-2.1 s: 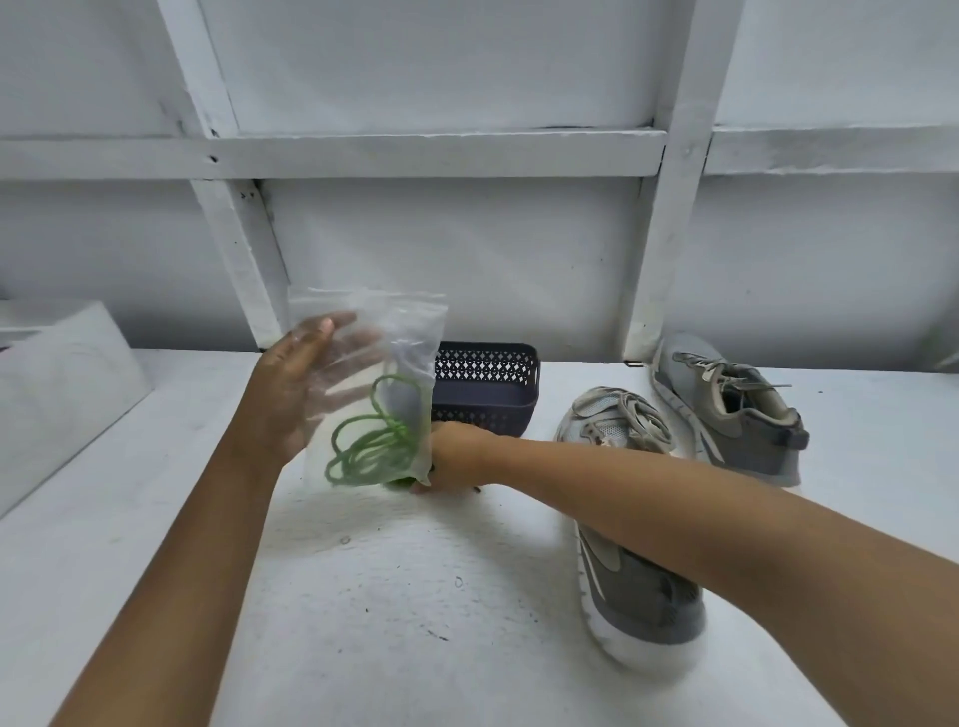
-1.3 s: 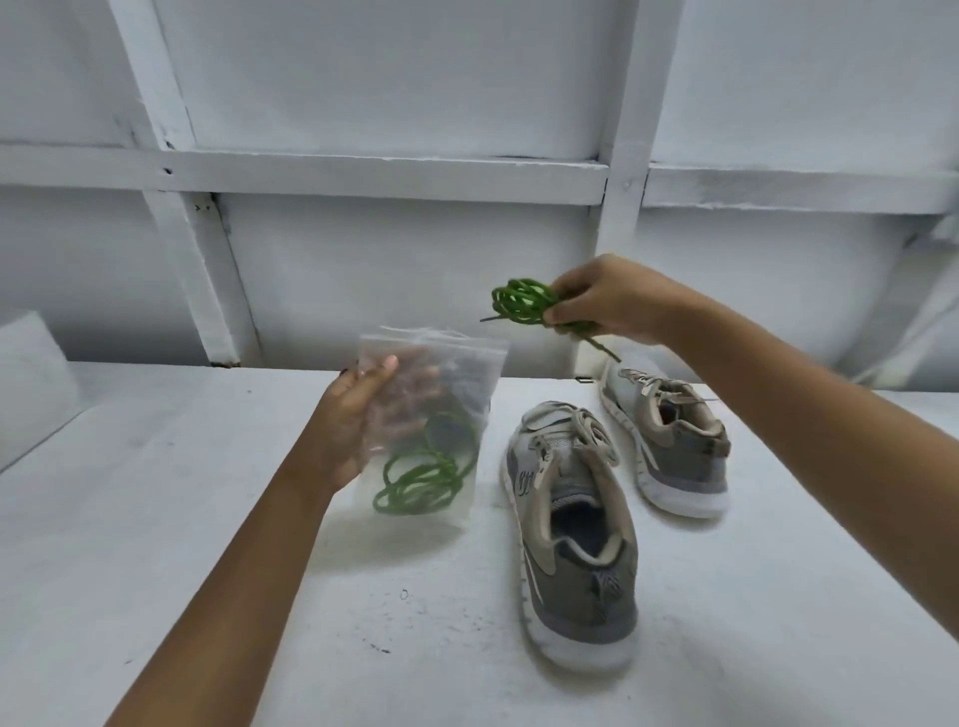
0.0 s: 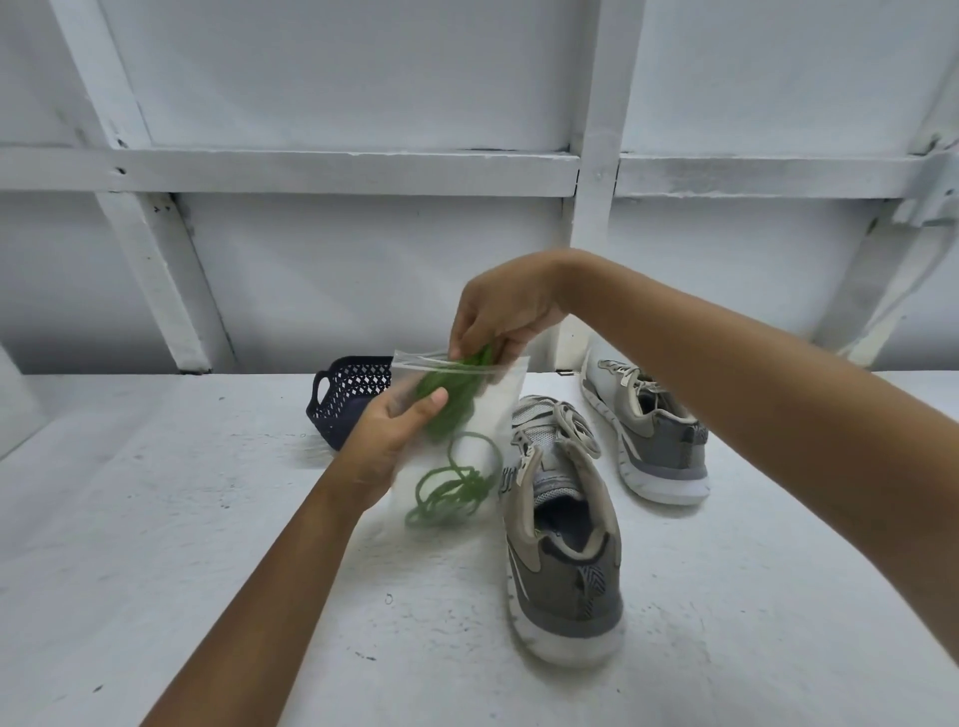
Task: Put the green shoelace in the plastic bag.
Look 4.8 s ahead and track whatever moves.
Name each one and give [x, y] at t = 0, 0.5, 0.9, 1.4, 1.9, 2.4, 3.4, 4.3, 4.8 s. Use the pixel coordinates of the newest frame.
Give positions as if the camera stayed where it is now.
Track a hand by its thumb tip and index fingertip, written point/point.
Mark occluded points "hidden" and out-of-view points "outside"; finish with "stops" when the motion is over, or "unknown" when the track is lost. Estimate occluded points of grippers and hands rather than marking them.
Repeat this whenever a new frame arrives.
clear plastic zip bag: hidden [423, 433] hidden hidden hidden [410, 433] hidden [432, 343] [401, 387]
green shoelace: [454, 396] [441, 467] hidden hidden hidden hidden hidden hidden hidden
left hand: [457, 400]/[466, 372] [427, 385]/[444, 377] [398, 350]/[406, 351] [395, 357]/[410, 361] [381, 361]/[388, 365] [394, 361]/[407, 366] [444, 357]/[448, 345] [380, 361]/[371, 324] [352, 398]/[361, 389]
right hand: [458, 359]/[456, 374] [450, 310]/[453, 342] [493, 355]/[487, 349] [497, 375]/[507, 379] [498, 375]/[505, 378] [493, 366]/[496, 371] [450, 358]/[464, 366] [504, 314]/[513, 309] [451, 393]/[451, 395]

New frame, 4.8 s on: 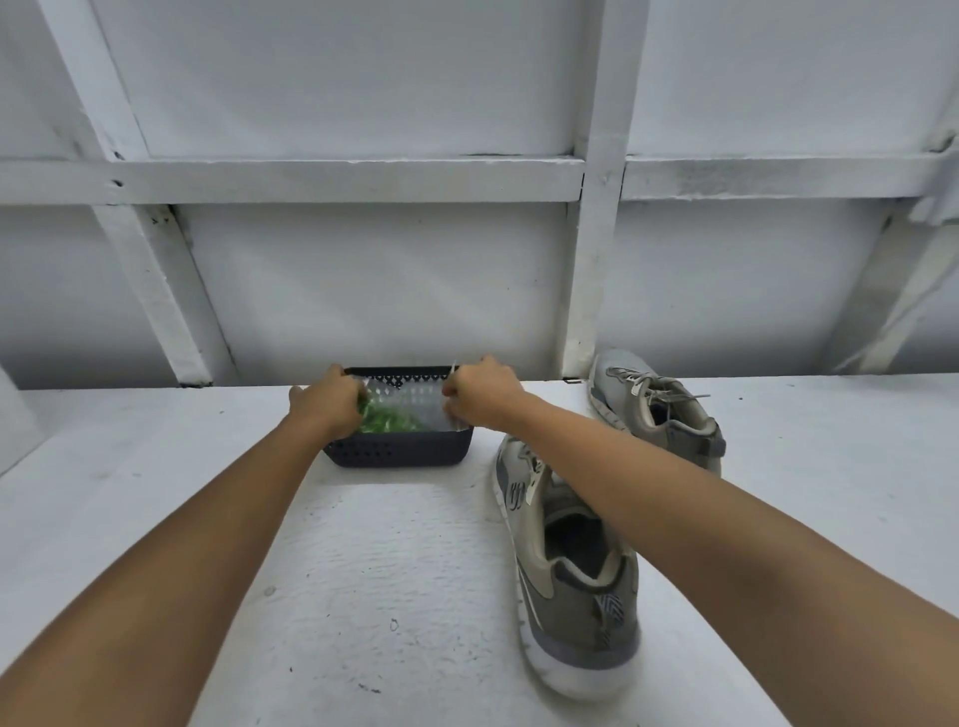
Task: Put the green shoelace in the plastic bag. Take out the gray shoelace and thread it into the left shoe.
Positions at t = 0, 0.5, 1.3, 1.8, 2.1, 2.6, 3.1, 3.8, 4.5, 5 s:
gray shoelace: [562, 438] [562, 438] [583, 420] [612, 374] [612, 369] [567, 415] [569, 405] [580, 405] [596, 424] [593, 413]
left hand: [354, 411]/[364, 401] [397, 377]/[389, 371] [546, 435]/[547, 436] [569, 394]/[581, 406] [536, 393]/[549, 418] [518, 363]/[555, 377] [522, 353]/[562, 392] [527, 416]/[542, 411] [511, 416]/[523, 412] [515, 431]/[518, 425]
right hand: [456, 405]/[456, 407] [457, 384]/[460, 387] [574, 413]/[591, 437] [578, 348]/[581, 363] [596, 343]/[594, 358] [542, 372]/[543, 389] [528, 370]/[535, 386] [583, 352]/[580, 375] [576, 392]/[571, 403] [576, 429]/[572, 423]

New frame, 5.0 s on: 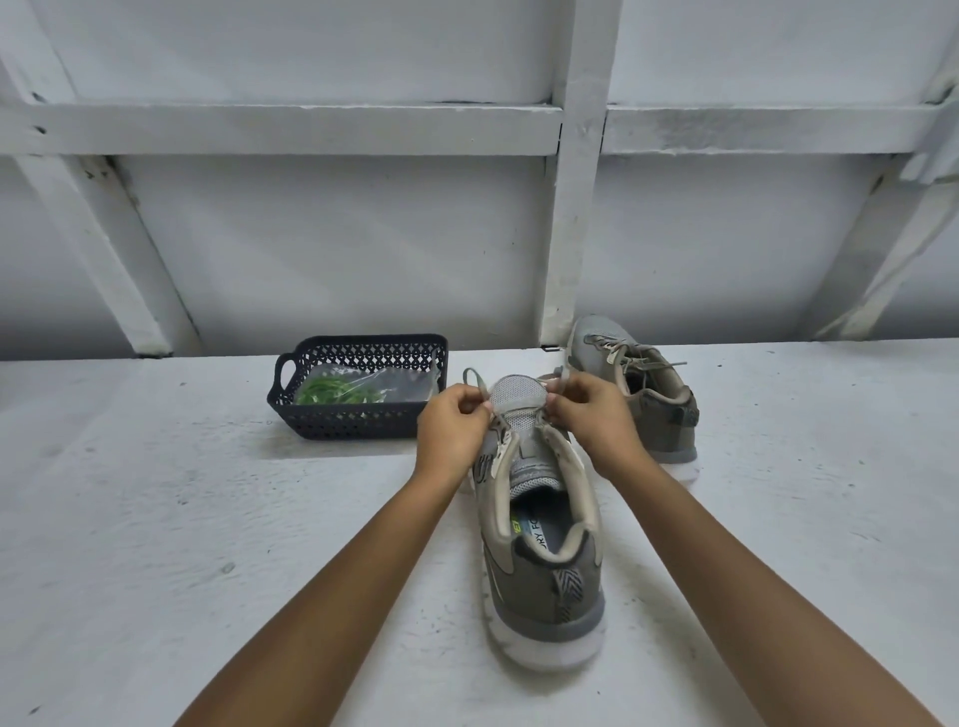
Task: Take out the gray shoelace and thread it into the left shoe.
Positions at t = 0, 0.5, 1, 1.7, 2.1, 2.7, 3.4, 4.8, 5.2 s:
gray shoelace: [551, 384] [553, 382] [550, 382] [547, 387] [548, 391] [529, 417] [515, 417] [537, 390] [527, 361]
left hand: [486, 402]/[489, 395] [490, 406]/[490, 406] [489, 406]/[494, 421] [513, 403]/[492, 425] [519, 418]/[494, 428] [515, 414]/[498, 428] [492, 412]/[482, 442] [497, 415]/[503, 400] [525, 422]/[517, 406]
right hand: [550, 398]/[545, 393] [565, 398]/[558, 394] [563, 396]/[554, 395] [538, 393]/[562, 421] [533, 417]/[553, 423] [538, 417]/[536, 388] [534, 417]/[528, 416] [513, 351]/[516, 363] [500, 289]/[500, 301]

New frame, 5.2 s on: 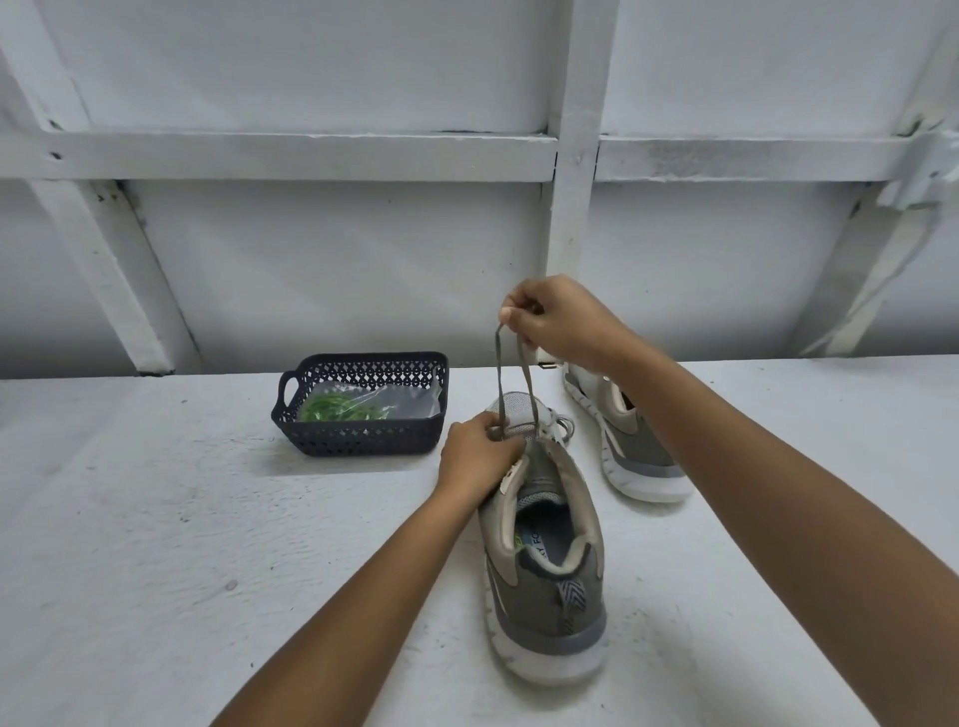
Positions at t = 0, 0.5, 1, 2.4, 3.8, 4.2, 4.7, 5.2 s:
gray shoelace: [527, 378] [523, 382] [527, 386] [508, 383] [506, 370] [514, 372] [508, 401] [515, 386]
left hand: [525, 437]/[517, 421] [503, 347]/[516, 353] [523, 347]/[528, 338] [523, 435]/[505, 399] [504, 420]/[523, 446] [504, 428]/[527, 428] [500, 369]/[520, 382] [553, 423]/[509, 401]
right hand: [501, 308]/[501, 320] [507, 331]/[512, 324] [520, 331]/[514, 332] [509, 355]/[491, 377] [535, 326]/[533, 339] [498, 282]/[491, 294] [504, 423]/[508, 431] [500, 330]/[490, 355]

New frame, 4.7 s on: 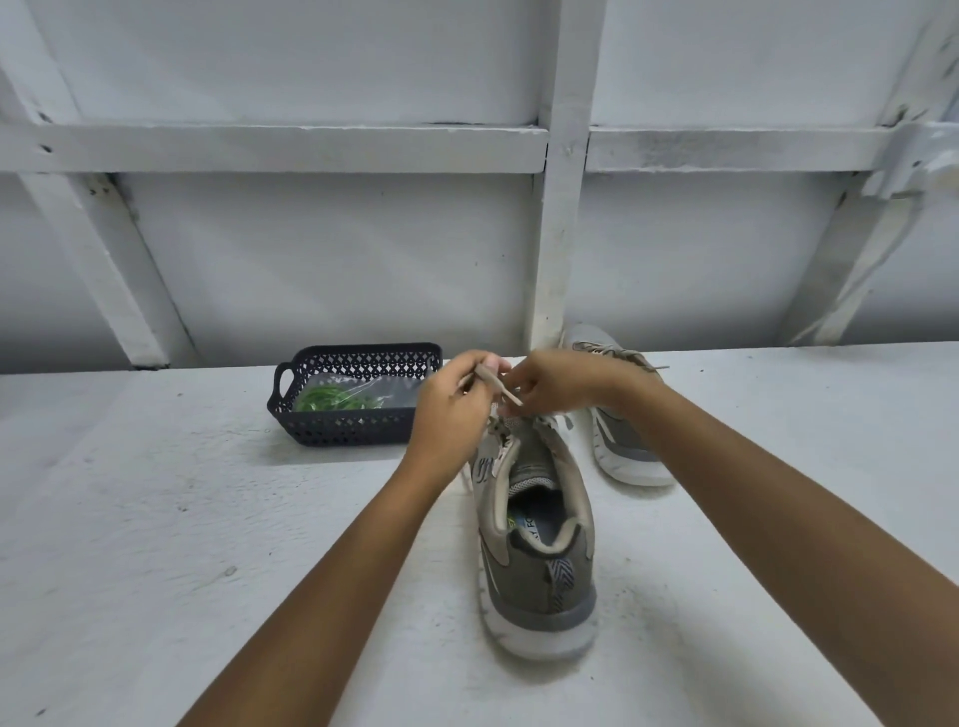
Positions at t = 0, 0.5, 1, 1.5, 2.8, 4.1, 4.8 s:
gray shoelace: [501, 388] [508, 374] [503, 406] [493, 460] [506, 473] [512, 463] [529, 418]
left hand: [492, 357]/[512, 369] [545, 410]/[503, 389] [494, 388]/[510, 409] [517, 406]/[504, 387] [494, 413]/[503, 409] [483, 425]/[468, 405] [534, 433]/[520, 440]
right hand: [497, 410]/[501, 418] [493, 318]/[483, 343] [489, 367]/[461, 350] [511, 402]/[519, 420] [532, 430]/[513, 426] [534, 414]/[518, 416] [524, 332]/[521, 370]

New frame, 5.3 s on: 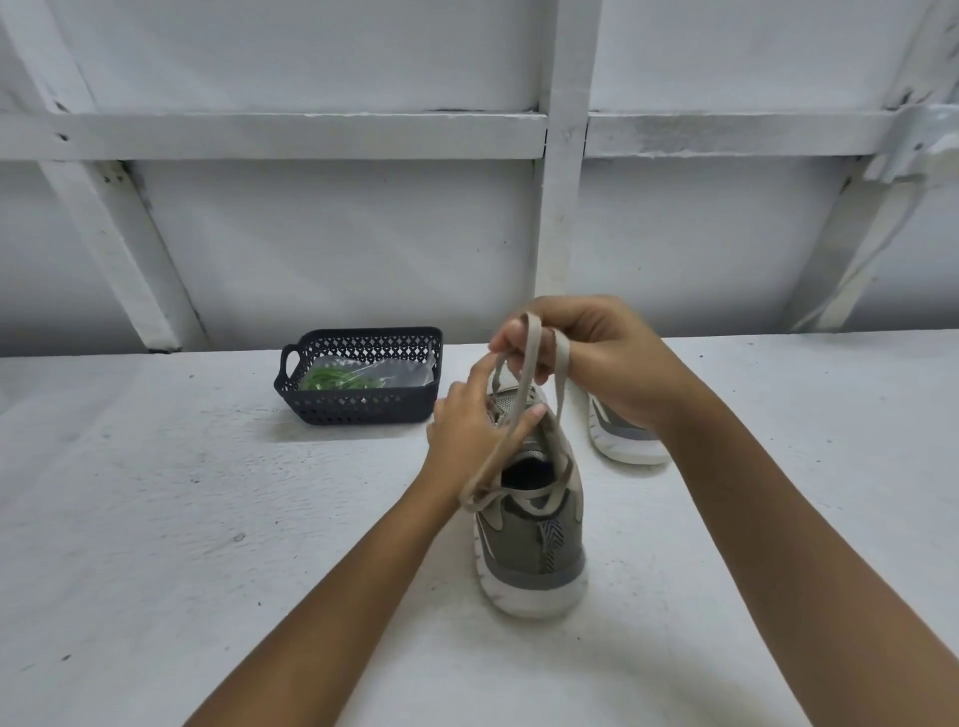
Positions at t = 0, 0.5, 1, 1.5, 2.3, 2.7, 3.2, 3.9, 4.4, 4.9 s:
gray shoelace: [520, 405] [495, 462] [510, 442] [512, 437] [494, 480] [496, 476] [495, 486] [497, 489] [503, 500] [514, 399]
left hand: [546, 404]/[511, 377] [506, 364]/[522, 382] [509, 431]/[501, 442] [509, 435]/[500, 438] [492, 384]/[496, 393] [491, 390]/[499, 389] [498, 393]/[503, 401] [480, 392]/[492, 396] [471, 396]/[500, 382] [524, 326]/[538, 364]
right hand: [500, 331]/[490, 347] [500, 399]/[503, 404] [506, 331]/[498, 354] [498, 338]/[489, 365] [533, 409]/[521, 416] [531, 413]/[534, 446] [508, 432]/[507, 466] [519, 435]/[533, 469] [506, 444]/[508, 480] [526, 286]/[505, 276]

